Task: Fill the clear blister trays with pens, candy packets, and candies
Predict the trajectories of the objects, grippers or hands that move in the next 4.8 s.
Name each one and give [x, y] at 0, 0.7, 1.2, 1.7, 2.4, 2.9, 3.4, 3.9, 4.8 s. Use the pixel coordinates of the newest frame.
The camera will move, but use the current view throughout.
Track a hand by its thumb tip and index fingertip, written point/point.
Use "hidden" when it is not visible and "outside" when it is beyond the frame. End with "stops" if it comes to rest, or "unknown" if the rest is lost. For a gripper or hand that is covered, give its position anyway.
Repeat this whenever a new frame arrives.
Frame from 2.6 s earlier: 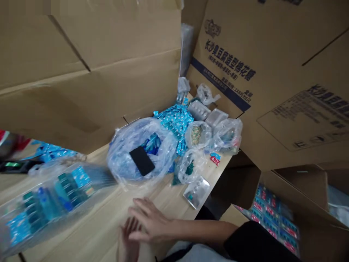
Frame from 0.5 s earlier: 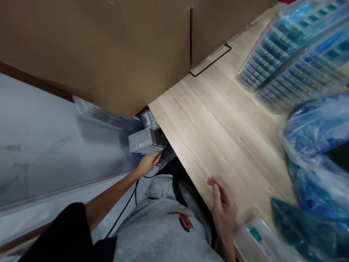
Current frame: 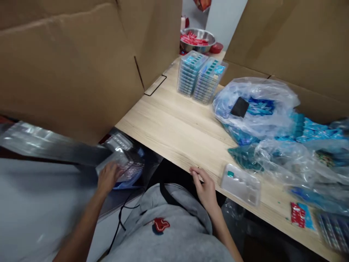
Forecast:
stack of empty clear trays: [113, 164] [164, 149] [188, 128] [183, 125] [202, 141] [208, 132] [198, 126] [211, 136] [203, 127]
clear blister tray: hidden hidden hidden hidden hidden hidden hidden [162, 144] [161, 102]
left hand: [124, 167]/[120, 168] [167, 170]/[167, 168] [167, 147]/[172, 141] [158, 131]/[165, 138] [187, 162]/[187, 163] [196, 150]/[196, 154] [187, 147]/[186, 153] [147, 132]/[146, 136] [177, 117]/[177, 123]
right hand: [192, 172]/[188, 170] [181, 162]/[178, 148] [197, 152]/[199, 143] [205, 148]/[202, 139] [215, 140]/[200, 142] [187, 160]/[207, 136] [184, 159]/[192, 137] [208, 147]/[220, 135] [191, 150]/[210, 131]

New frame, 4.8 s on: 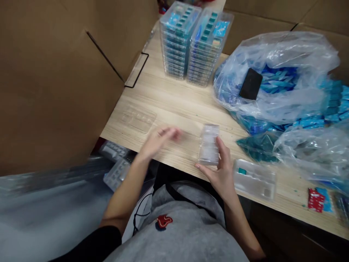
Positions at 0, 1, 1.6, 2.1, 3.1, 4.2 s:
stack of empty clear trays: [209, 145] [217, 134] [200, 132] [186, 140] [187, 138] [222, 134]
clear blister tray: hidden hidden hidden hidden [127, 130] [134, 124]
right hand: [195, 164]/[217, 137] [203, 148]/[218, 132] [189, 149]/[200, 130] [177, 155]/[186, 138] [175, 158]/[187, 138] [209, 148]/[229, 134]

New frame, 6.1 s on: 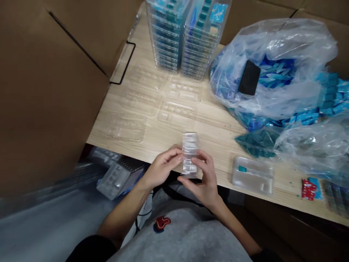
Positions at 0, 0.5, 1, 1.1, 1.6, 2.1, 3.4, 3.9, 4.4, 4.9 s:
stack of empty clear trays: [190, 154] [182, 160] [216, 152] [216, 152] [221, 159] [281, 166] [248, 176] [218, 166] [219, 165] [228, 171]
clear blister tray: hidden hidden [170, 142] [171, 141] [162, 140] stops
clear blister tray: hidden hidden hidden hidden hidden [219, 133] [209, 124] [209, 124] [208, 116] [211, 113]
clear blister tray: hidden hidden hidden hidden hidden hidden [203, 155] [195, 156] stops
left hand: [186, 156]/[188, 162] [180, 163]/[175, 172] [151, 143]/[150, 136] [160, 148]/[159, 138] [219, 162]/[218, 166] [196, 123]/[198, 121] [186, 148]/[187, 152] [182, 101]/[178, 92] [205, 118]/[208, 108] [200, 105]/[201, 97]
right hand: [179, 175]/[189, 160] [178, 172]/[179, 150] [222, 162]/[231, 142] [219, 164]/[229, 143] [205, 169]/[232, 145] [284, 175]/[318, 161] [233, 179]/[258, 161] [205, 170]/[216, 151] [205, 172]/[217, 153] [217, 177]/[235, 157]

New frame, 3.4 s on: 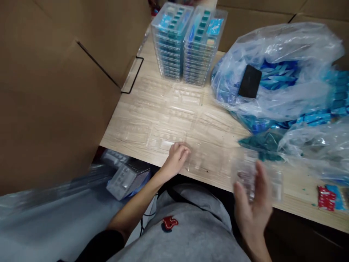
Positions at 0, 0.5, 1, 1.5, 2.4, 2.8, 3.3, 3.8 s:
stack of empty clear trays: [246, 177] [217, 167] [218, 166] [226, 172] [255, 169] [218, 180] [235, 180] [248, 182]
clear blister tray: [212, 128] [212, 128] [209, 120] [212, 116] [203, 112] stops
clear blister tray: [204, 158] [197, 159] [197, 159] [197, 159] [197, 139] [195, 135] stops
left hand: [187, 151]/[189, 154] [184, 106]/[180, 98] [207, 121]/[209, 112] [201, 110]/[202, 102] [199, 142]/[206, 135] [219, 181]/[216, 190] [177, 160]/[177, 166] [190, 171]/[182, 156]
right hand: [233, 181]/[256, 161] [206, 172]/[215, 153] [205, 173]/[215, 154] [217, 178]/[233, 158] [237, 182]/[270, 168] [204, 191]/[227, 168] [230, 190]/[247, 175] [255, 190]/[271, 174]

